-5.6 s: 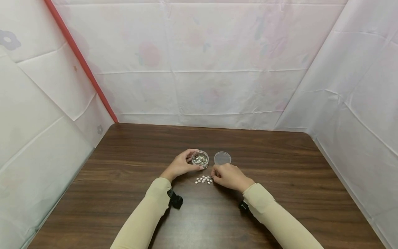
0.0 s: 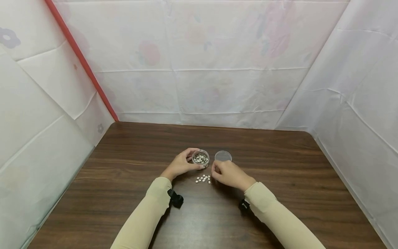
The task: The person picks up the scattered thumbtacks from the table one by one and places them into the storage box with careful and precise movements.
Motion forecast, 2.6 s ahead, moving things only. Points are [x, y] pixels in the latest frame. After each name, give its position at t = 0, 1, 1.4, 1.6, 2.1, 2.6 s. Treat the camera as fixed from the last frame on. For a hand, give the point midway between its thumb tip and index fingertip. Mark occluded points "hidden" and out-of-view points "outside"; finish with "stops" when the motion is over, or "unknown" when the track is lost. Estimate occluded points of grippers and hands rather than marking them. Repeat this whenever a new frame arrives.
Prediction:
silver thumbtack: [212, 174] [204, 159] [202, 157] [202, 157] hidden hidden
right hand: [208, 174] [201, 158] [198, 157] [198, 157] [199, 158] [203, 165]

